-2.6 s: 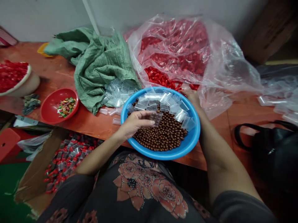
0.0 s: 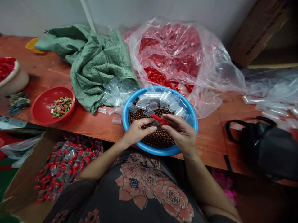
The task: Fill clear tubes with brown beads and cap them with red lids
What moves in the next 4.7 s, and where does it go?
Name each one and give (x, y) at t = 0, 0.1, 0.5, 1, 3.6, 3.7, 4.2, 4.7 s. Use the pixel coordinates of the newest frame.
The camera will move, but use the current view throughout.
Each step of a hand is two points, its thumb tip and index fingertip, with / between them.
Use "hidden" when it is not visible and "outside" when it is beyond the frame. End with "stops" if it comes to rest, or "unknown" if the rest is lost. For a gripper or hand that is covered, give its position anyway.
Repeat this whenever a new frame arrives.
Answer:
clear plastic tube: hidden hidden hidden hidden hidden (156, 116) (161, 123) (168, 120)
left hand: (157, 128)/(161, 120) (158, 129)/(161, 120) (157, 130)/(160, 122) (158, 132)/(163, 125) (163, 112)/(159, 111) (158, 118)/(159, 116) (165, 123)/(162, 116) (168, 123)/(166, 116)
right hand: (163, 126)/(165, 115) (162, 127)/(169, 111) (160, 132)/(170, 117) (163, 131)/(172, 114) (189, 110)/(186, 109) (190, 112)/(186, 111) unknown

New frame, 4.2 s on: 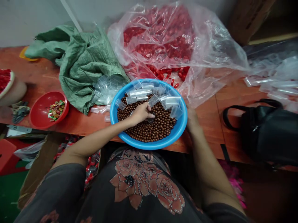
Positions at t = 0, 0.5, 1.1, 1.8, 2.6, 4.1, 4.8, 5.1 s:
clear plastic tube: (150, 118) (155, 114) (142, 118) (138, 122) (138, 124) (141, 125) (139, 127) (139, 128)
red lids: hidden (199, 102) (158, 102) (141, 114) (154, 117) (154, 115) (144, 122) (142, 121)
left hand: (155, 117)/(150, 111) (154, 117)/(153, 110) (140, 122)/(142, 112) (137, 125)/(141, 116) (137, 127)/(141, 118) (139, 129)/(143, 121) (136, 128)/(141, 118) (139, 128)/(142, 119)

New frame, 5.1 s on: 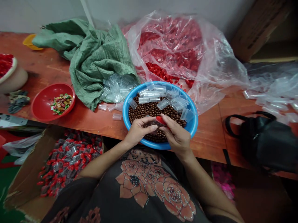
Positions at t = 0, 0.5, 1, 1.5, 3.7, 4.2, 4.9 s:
red lids: (161, 120) (159, 121) (154, 122) (155, 123) hidden hidden hidden
clear plastic tube: hidden hidden hidden hidden (157, 119) (167, 115) (158, 114)
red lids: hidden hidden hidden hidden hidden (212, 88) (170, 102)
left hand: (158, 126)/(159, 118) (156, 117)/(160, 120) (151, 114)/(158, 116) (148, 112)/(163, 121) (161, 121)/(160, 120) (166, 117)/(164, 112) (159, 120)/(160, 110)
right hand: (160, 129)/(164, 116) (151, 134)/(159, 116) (150, 133)/(152, 119) (148, 136)/(155, 114) (179, 93)/(181, 87) (210, 89)/(218, 81) (163, 113)/(158, 107)

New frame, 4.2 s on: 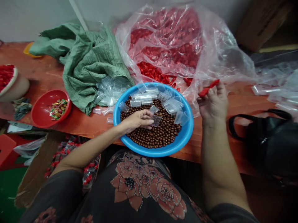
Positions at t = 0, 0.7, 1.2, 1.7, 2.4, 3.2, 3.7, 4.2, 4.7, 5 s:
clear plastic tube: (156, 121) (145, 121) (143, 127) (135, 121) (139, 128) (139, 128) (143, 130) (141, 135) (139, 136) (142, 138)
red lids: (209, 88) (155, 109) (163, 141) (148, 128) (149, 112) (154, 117) (147, 125) (144, 127) (144, 128) (145, 130)
left hand: (154, 123)/(154, 117) (144, 128)/(147, 117) (142, 129)/(148, 121) (135, 130)/(138, 116) (137, 130)/(143, 122) (139, 132)/(144, 123) (142, 133)/(146, 122) (139, 121)/(147, 123) (136, 120)/(147, 117) (137, 117)/(152, 121)
right hand: (206, 89)/(214, 80) (150, 121)/(144, 114) (148, 128)/(154, 126) (155, 133)/(151, 124) (153, 120)/(144, 116) (151, 132)/(155, 128) (151, 131)/(145, 118) (139, 139)/(141, 124) (143, 137)/(147, 125) (142, 136)/(147, 118)

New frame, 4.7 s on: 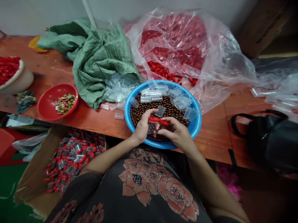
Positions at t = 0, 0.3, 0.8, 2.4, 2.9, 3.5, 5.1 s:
clear plastic tube: (153, 128) (156, 130) (159, 132) hidden hidden hidden hidden
clear plastic tube: (160, 111) (160, 111) (160, 111) (160, 111) (160, 111) (160, 120) (157, 116)
red lids: hidden hidden hidden hidden hidden (191, 91) (211, 96)
left hand: (151, 112)/(160, 111) (153, 109)/(165, 114) (161, 114)/(164, 125) (90, 141)/(92, 133) (155, 113)/(153, 112) (162, 123)/(159, 120) (156, 117)/(160, 113)
right hand: (157, 128)/(160, 118) (158, 127)/(163, 110) (150, 139)/(155, 120) (207, 89)/(207, 83) unknown

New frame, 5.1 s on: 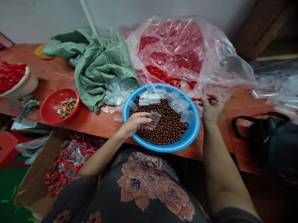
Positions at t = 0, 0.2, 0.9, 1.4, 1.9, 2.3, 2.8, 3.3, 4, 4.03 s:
clear plastic tube: (154, 119) (155, 120) (155, 123) (156, 124) (157, 128) (157, 127) (157, 129) (153, 132) stops
red lids: (210, 99) (196, 97) (165, 116) (161, 117) (160, 118) (158, 119) (155, 118) (156, 124) stops
left hand: (153, 121)/(157, 117) (155, 122)/(158, 118) (154, 125)/(158, 121) (158, 128)/(159, 122) (160, 132)/(164, 126) (159, 131)/(164, 124) (151, 117)/(161, 120) (157, 118)/(164, 121) (152, 115)/(160, 117) (152, 114)/(160, 117)
right hand: (202, 98)/(205, 95) (204, 97)/(202, 91) (174, 113)/(169, 114) (168, 119)/(168, 110) (166, 128)/(171, 110) (165, 128)/(161, 118) (152, 133)/(158, 116) (151, 137)/(160, 118) (149, 137)/(153, 123) (149, 136)/(153, 122)

